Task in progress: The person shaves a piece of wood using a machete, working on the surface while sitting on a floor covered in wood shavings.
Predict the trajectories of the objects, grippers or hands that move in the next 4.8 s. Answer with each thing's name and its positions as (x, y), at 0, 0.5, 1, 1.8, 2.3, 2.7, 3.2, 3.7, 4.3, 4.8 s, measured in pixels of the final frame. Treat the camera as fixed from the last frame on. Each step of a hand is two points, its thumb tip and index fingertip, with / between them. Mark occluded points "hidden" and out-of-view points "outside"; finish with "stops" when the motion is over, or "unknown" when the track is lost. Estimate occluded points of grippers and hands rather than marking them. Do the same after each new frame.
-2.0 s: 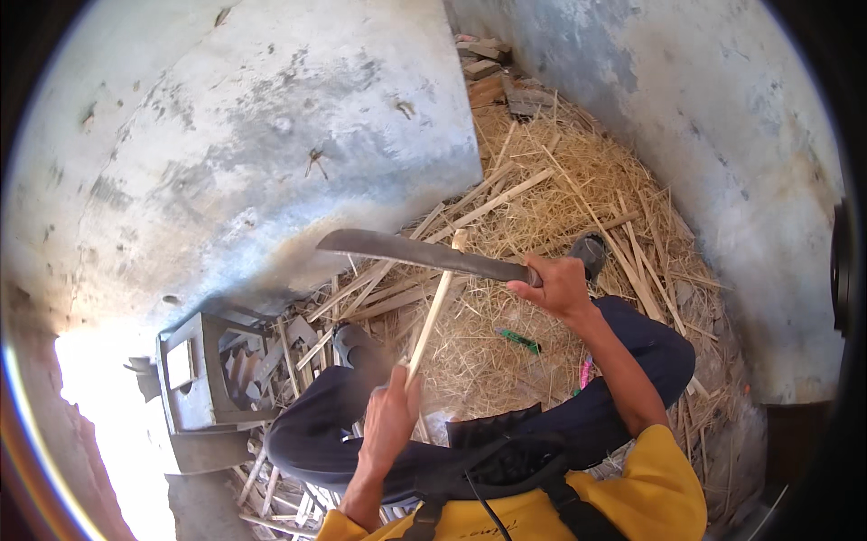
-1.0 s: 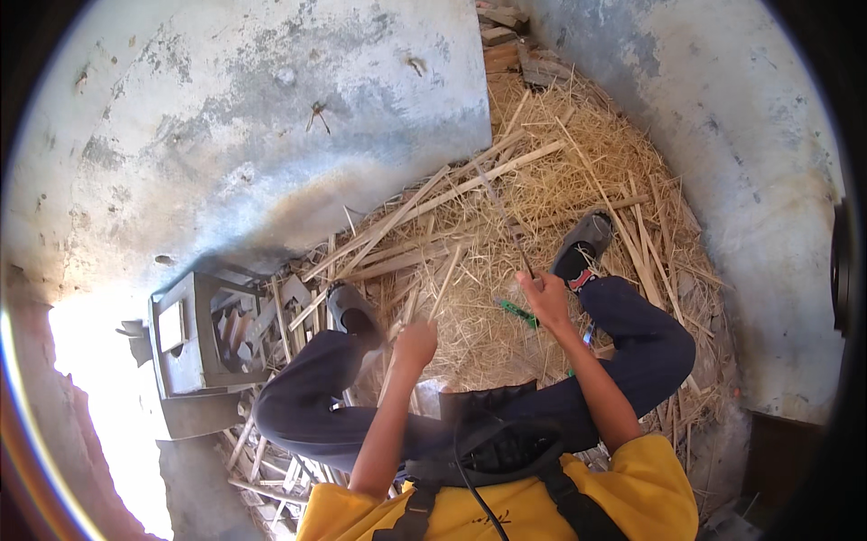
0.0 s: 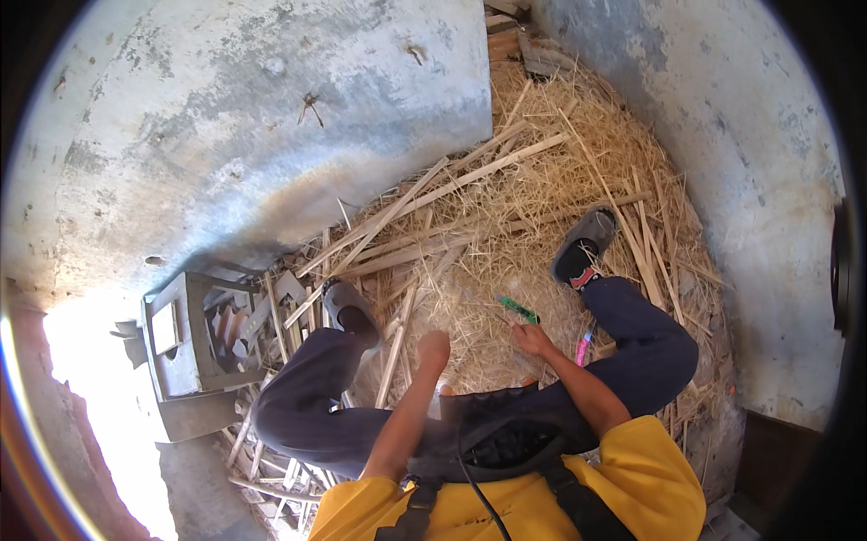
long dark machete: (480, 299) (475, 295) (477, 290) (472, 304) (450, 303) (468, 310) (468, 309) (476, 301) (471, 298) (466, 298)
right hand: (510, 323)/(521, 337) (506, 322)/(514, 337) (501, 318)/(509, 331) (502, 323)/(507, 332) (494, 330)/(504, 338) (500, 333)/(514, 339) (502, 334)/(515, 340) (510, 326)/(521, 338) (504, 328)/(513, 336) (501, 326)/(506, 332)

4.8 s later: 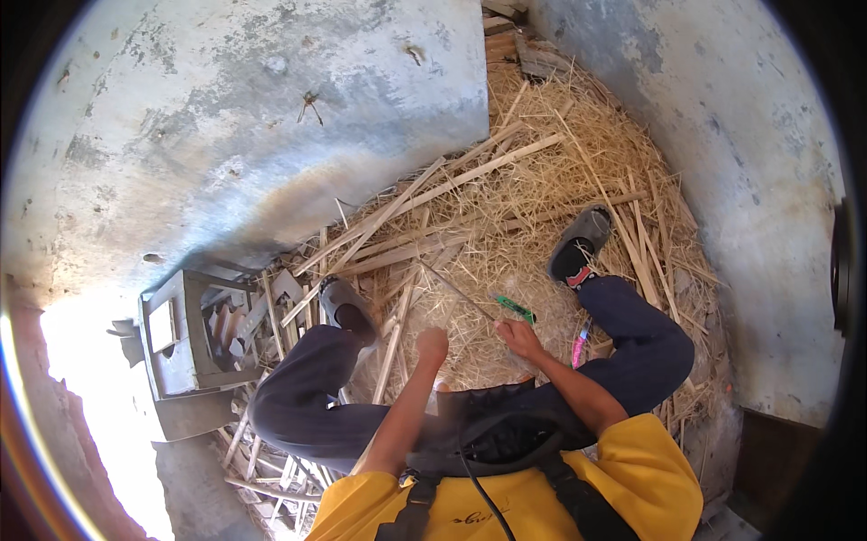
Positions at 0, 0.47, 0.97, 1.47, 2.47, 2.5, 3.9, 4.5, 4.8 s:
long dark machete: (463, 295) (470, 303) (474, 308) (468, 307) (461, 309) (462, 311) (474, 312) (480, 304) (489, 307)
long pale wooden stick: (425, 356) (420, 360) (418, 363) (418, 365) (415, 363) (417, 362) (413, 379) stops
right hand: (498, 323)/(503, 330) (503, 329)/(514, 340) (502, 332)/(518, 338) (500, 335)/(514, 341) (499, 329)/(511, 337) (498, 330)/(510, 339) (504, 334)/(517, 340) stops

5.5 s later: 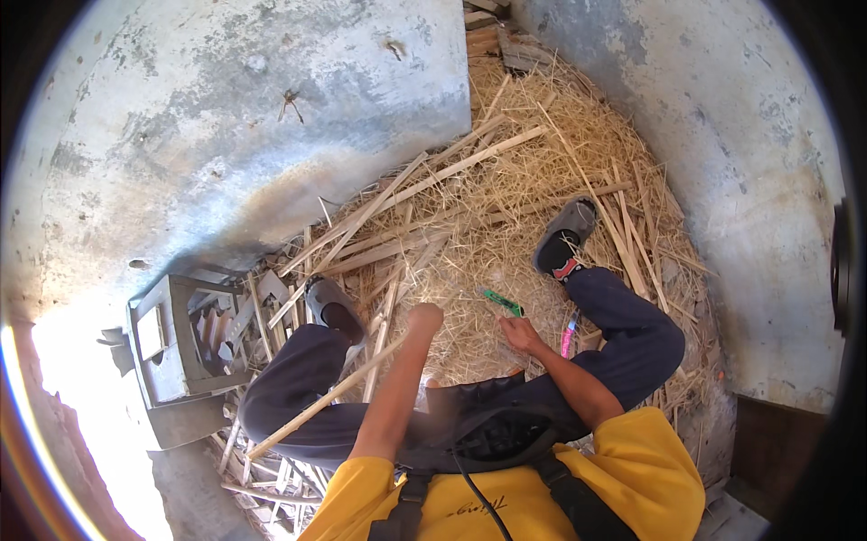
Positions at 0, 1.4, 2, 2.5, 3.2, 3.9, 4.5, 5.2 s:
long dark machete: (473, 302) (471, 300) (466, 299) (427, 259) (405, 227) (396, 248) (404, 227) (390, 265)
long pale wooden stick: (366, 368) (365, 370) (370, 383) (386, 347) (399, 350) (407, 351) stops
left hand: (441, 310)/(431, 314) (439, 315)/(432, 316) (435, 320)/(425, 325) (416, 311)/(397, 319) (421, 331)/(404, 342) (424, 338)/(409, 345) (417, 339)/(405, 349) (417, 339)/(406, 353)
right hand: (498, 319)/(509, 336) (501, 324)/(516, 334) (500, 319)/(512, 333) (479, 297)/(494, 290) (474, 278)/(498, 265) (479, 281)/(504, 271) (479, 277)/(499, 267) (481, 287)/(501, 274)

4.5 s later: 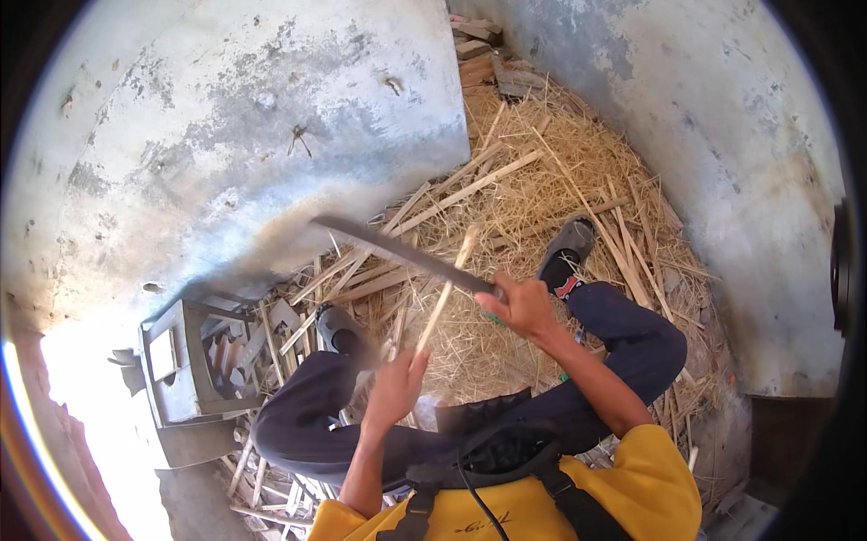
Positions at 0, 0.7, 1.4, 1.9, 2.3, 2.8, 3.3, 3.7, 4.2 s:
long dark machete: (409, 253) (398, 289) (426, 248) (398, 274) (393, 281) (459, 241) (479, 309) stops
long pale wooden stick: (412, 369) (413, 371) (405, 378) (413, 377) (412, 371) (402, 377) (414, 385) (418, 385) (412, 388)
left hand: (424, 356)/(413, 368) (424, 357)/(414, 371) (424, 368)/(408, 377) (431, 367)/(412, 376) (429, 364)/(412, 374) (422, 363)/(407, 367) (447, 353)/(438, 361) (449, 353)/(439, 360) (441, 350)/(434, 372)
right hand: (481, 297)/(500, 287) (483, 306)/(503, 294) (491, 291)/(510, 285) (474, 308)/(499, 297) (474, 309)/(498, 298) (497, 288)/(504, 308) (499, 331)/(513, 347) stops

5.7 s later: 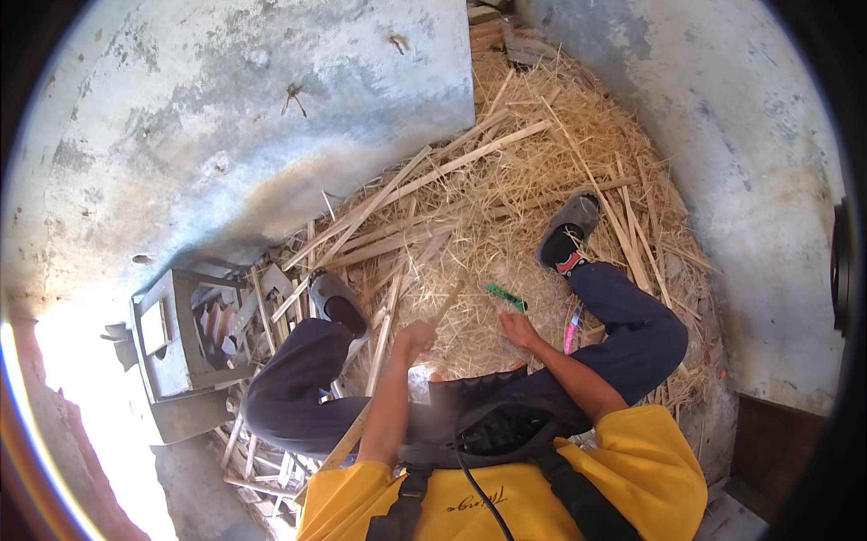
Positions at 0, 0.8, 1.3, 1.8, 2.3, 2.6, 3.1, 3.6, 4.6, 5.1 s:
long dark machete: (475, 287) (469, 297) (434, 245) (431, 220) (429, 211) (461, 195) (427, 244) (452, 298) (463, 305) (462, 298)
long pale wooden stick: (402, 361) (402, 358) (403, 342) (411, 350) (404, 353) (411, 349) (408, 349) (398, 366) stops
left hand: (439, 320)/(435, 338) (438, 321)/(436, 335) (423, 315)/(418, 321) (421, 340)/(415, 349) (420, 341)/(409, 349) (426, 337)/(413, 347) (426, 334)/(410, 345) (429, 323)/(421, 334) stops
right hand: (501, 312)/(510, 329) (502, 315)/(517, 327) (487, 286)/(502, 285) (497, 269)/(518, 251) (501, 261)/(521, 256) (510, 260)/(510, 275) (501, 285)/(514, 275) (486, 315)/(498, 331) (495, 319)/(509, 334) (495, 319)/(505, 328)

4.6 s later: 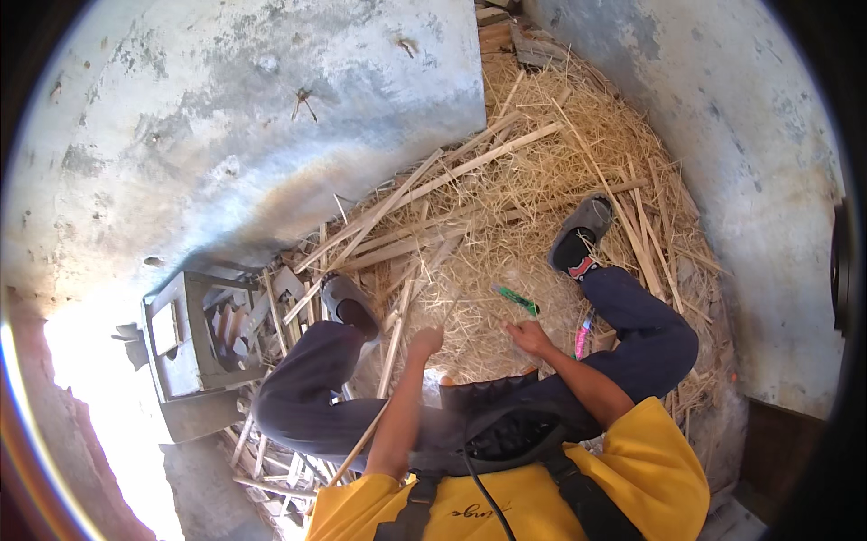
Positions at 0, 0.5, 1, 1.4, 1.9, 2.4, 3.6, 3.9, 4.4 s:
long dark machete: (471, 307) (470, 300) (469, 300) (454, 248) (406, 282) (435, 223) (425, 222) (427, 229) (433, 220)
long pale wooden stick: (412, 367) (410, 366) (413, 365) (403, 339) (417, 349) (418, 358) (416, 359) (412, 367) (414, 353)
left hand: (440, 322)/(433, 336) (442, 324)/(435, 339) (440, 321)/(434, 335) (422, 300)/(412, 315) (433, 334)/(417, 343) (436, 352)/(424, 358) (427, 359)/(418, 365) (422, 364)/(416, 370) (426, 349)/(417, 355)
right hand: (503, 321)/(518, 336) (504, 321)/(514, 330) (508, 319)/(523, 328) (499, 292)/(505, 293) (488, 299)/(507, 280) (508, 258)/(526, 251) (497, 279)/(523, 264) (507, 266)/(530, 258) (509, 282)/(520, 277)

